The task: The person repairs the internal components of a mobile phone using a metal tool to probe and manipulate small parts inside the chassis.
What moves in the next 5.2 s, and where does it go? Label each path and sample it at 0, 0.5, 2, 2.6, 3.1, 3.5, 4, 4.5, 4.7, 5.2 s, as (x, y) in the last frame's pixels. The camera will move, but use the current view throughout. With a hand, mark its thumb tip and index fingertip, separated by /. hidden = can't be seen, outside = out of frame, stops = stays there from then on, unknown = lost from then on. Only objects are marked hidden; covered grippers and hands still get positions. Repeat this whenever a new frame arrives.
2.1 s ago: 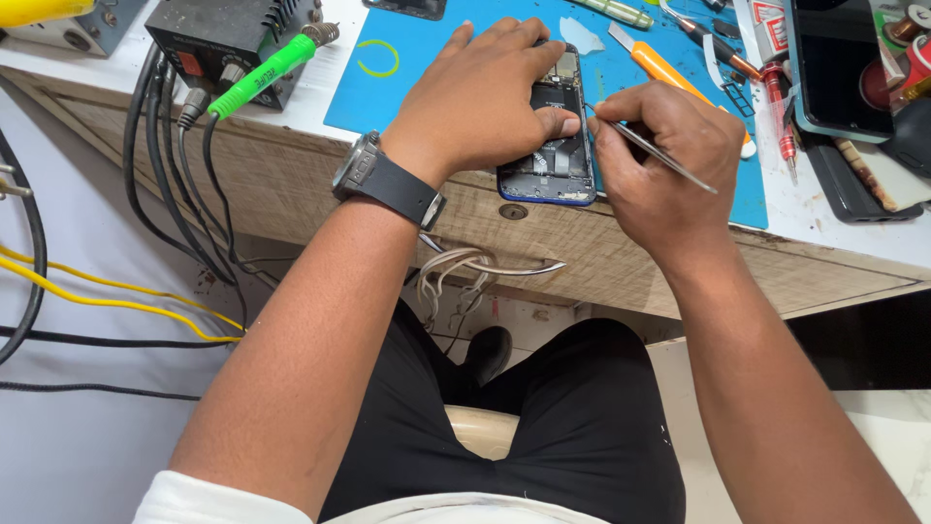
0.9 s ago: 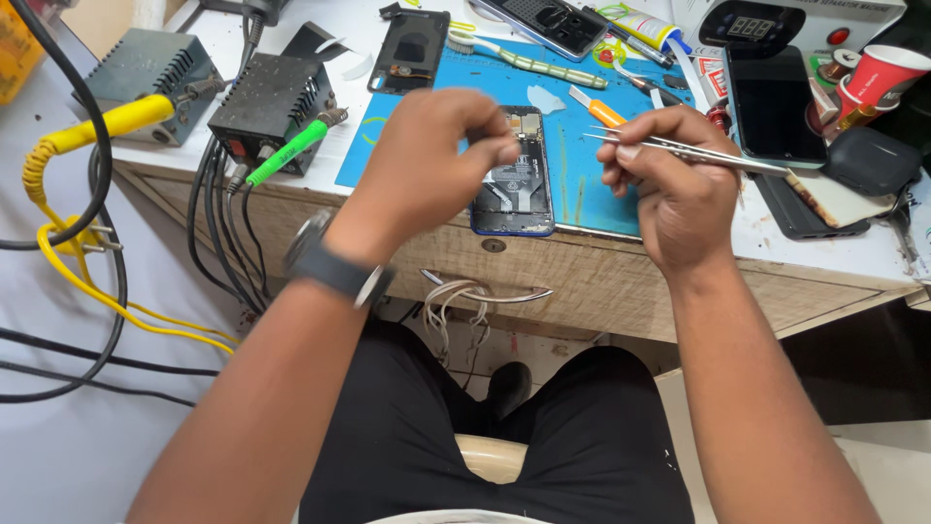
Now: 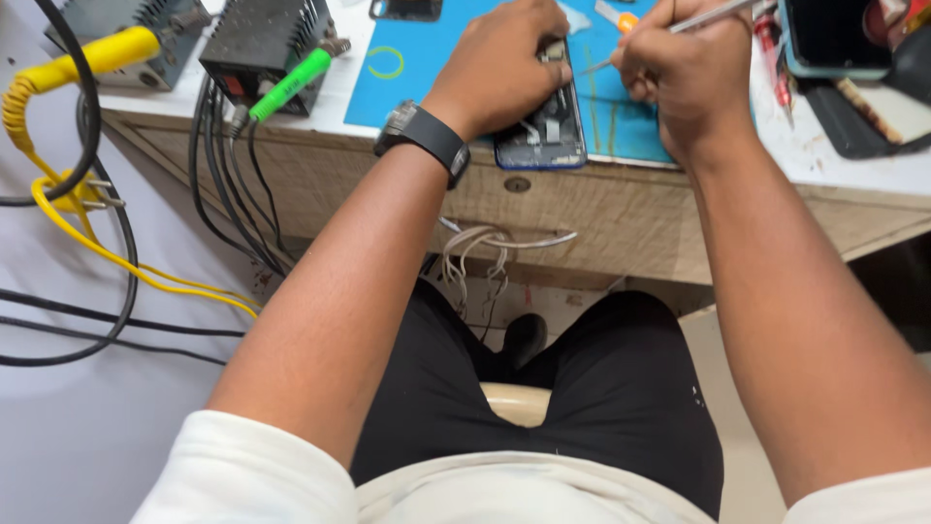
metal tweezers: (676, 31) (676, 42) (663, 47) (665, 48) (646, 61) (656, 60) (661, 57) (675, 50) (668, 52) (658, 48)
right hand: (635, 57)/(633, 58) (620, 67)/(631, 68) (600, 64)/(603, 56) (601, 72)/(614, 68) (589, 75)/(601, 73) (596, 63)/(605, 63) (597, 76)/(601, 75) (606, 61)/(611, 61) (603, 72)/(607, 72) (596, 62)/(601, 63)

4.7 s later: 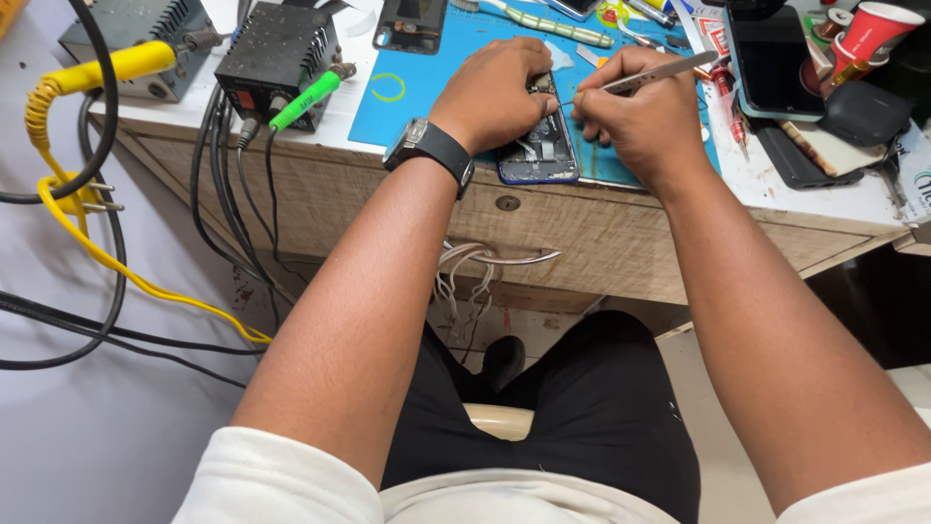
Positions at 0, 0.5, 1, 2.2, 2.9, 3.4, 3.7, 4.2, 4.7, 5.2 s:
opened blue phone chassis: (541, 131) (541, 129) (542, 130) (541, 130) (540, 133) (540, 133) (538, 130) (542, 134) (531, 126) (545, 106)
metal tweezers: (640, 79) (632, 75) (641, 75) (643, 70) (632, 65) (628, 65) (617, 67) (686, 69) stops
left hand: (553, 105)/(549, 68) (554, 102)/(548, 61) (556, 101)/(550, 59) (556, 101)/(550, 58) (553, 108)/(547, 69) (554, 107)/(548, 66) (553, 106)/(547, 72) (553, 96)/(557, 76) (551, 94)/(556, 95) (583, 50)/(561, 81)
right hand: (584, 95)/(587, 94) (577, 86)/(582, 86) (584, 92)/(589, 91) (581, 94)/(587, 94) (571, 84)/(579, 87) (568, 83)/(575, 88) (560, 90)/(566, 84) (643, 31)/(623, 34) (648, 24)/(621, 43) (647, 28)/(621, 44)

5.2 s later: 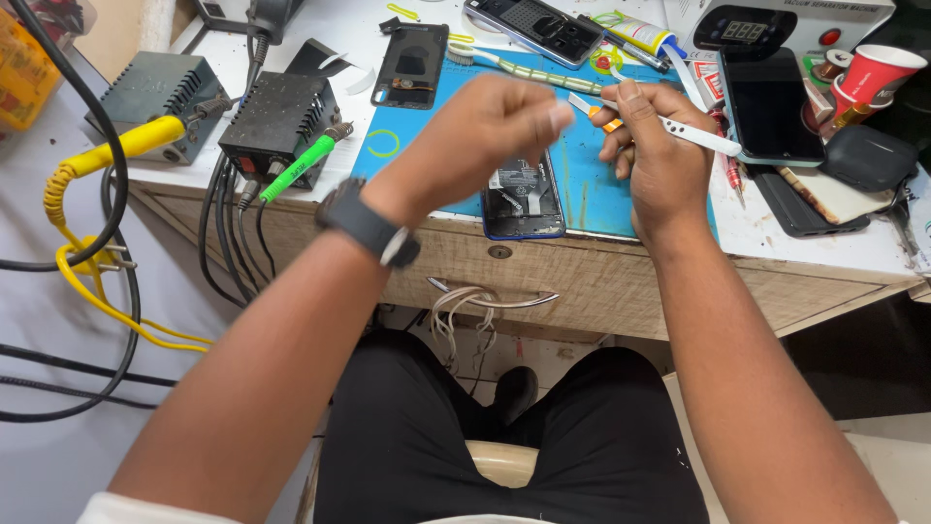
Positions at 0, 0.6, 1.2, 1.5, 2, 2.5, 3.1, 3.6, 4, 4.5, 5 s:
opened blue phone chassis: (522, 182) (522, 182) (522, 182) (528, 176) (526, 173) (523, 187) (538, 196) stops
metal tweezers: (666, 125) (673, 263) (678, 129) (623, 114) (641, 125) (636, 131) (639, 140) (631, 143) (633, 139) stops
left hand: (562, 114)/(544, 141) (578, 217)/(582, 226) (521, 160)/(490, 199) (584, 205)/(507, 123) (537, 202)/(535, 120) (554, 183)/(525, 136) (526, 159)/(514, 131) stops
right hand: (629, 85)/(607, 97) (606, 258)/(616, 240) (643, 107)/(618, 106) (583, 101)/(577, 103) (600, 123)/(588, 118) (588, 126)/(583, 128) (592, 146)/(594, 148) (583, 151)/(591, 153) (586, 147)/(588, 148) (587, 148)/(593, 150) (584, 136)/(592, 141)

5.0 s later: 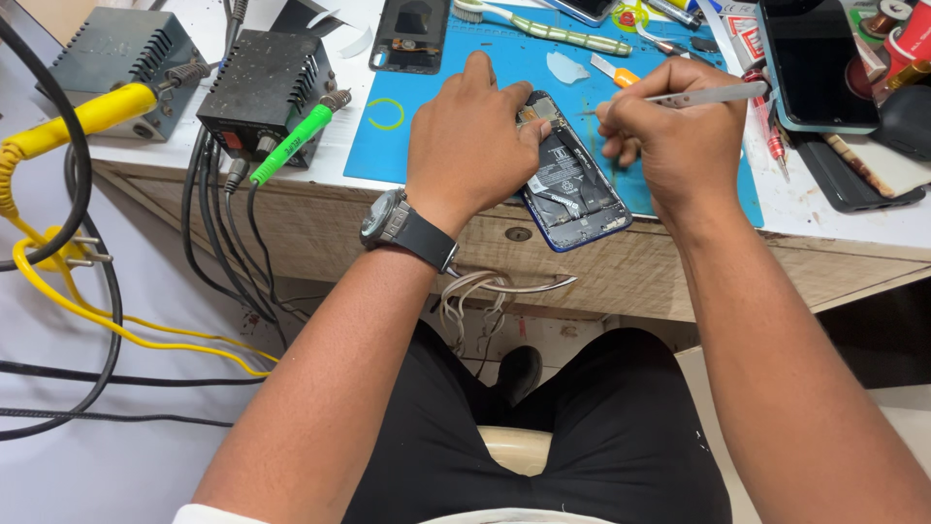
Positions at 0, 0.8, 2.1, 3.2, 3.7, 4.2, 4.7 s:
right hand: (611, 103)/(621, 109) (611, 112)/(618, 116) (603, 119)/(614, 118) stops

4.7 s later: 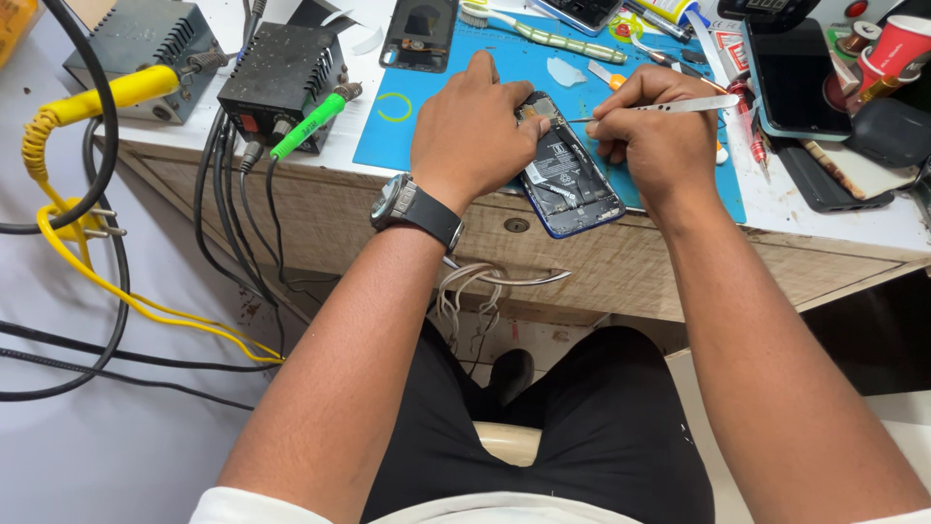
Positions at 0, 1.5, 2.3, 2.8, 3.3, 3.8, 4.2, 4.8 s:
metal tweezers: (655, 108) (668, 93) (646, 103) (653, 103) (649, 105) (646, 109) (636, 108) (655, 105)
right hand: (598, 121)/(606, 119) (617, 79)/(610, 91) (596, 105)/(605, 103) (604, 107)/(612, 107) (599, 108)/(611, 110) (599, 110)/(609, 112) (589, 108)/(598, 111) (602, 108)/(609, 108)

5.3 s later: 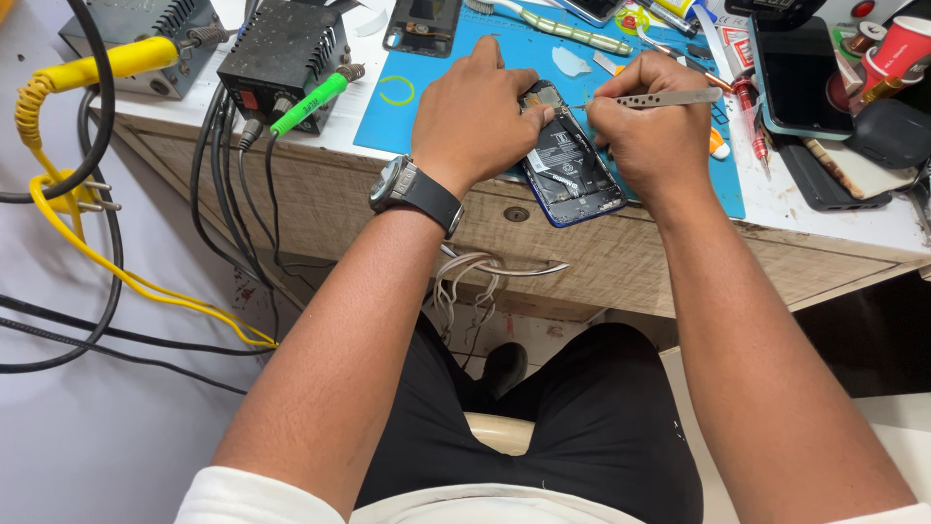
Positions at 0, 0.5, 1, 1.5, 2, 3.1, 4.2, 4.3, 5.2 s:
metal tweezers: (646, 100) (652, 101) (653, 104) (651, 102) (656, 98) (646, 97) (646, 95) (644, 94) (676, 84)
right hand: (593, 102)/(602, 99) (598, 100)/(608, 101) (602, 104)/(611, 108) (600, 103)/(608, 105) (604, 101)/(609, 103) (590, 99)/(596, 100) (588, 98)/(596, 100) (583, 97)/(591, 99) (630, 47)/(625, 64)

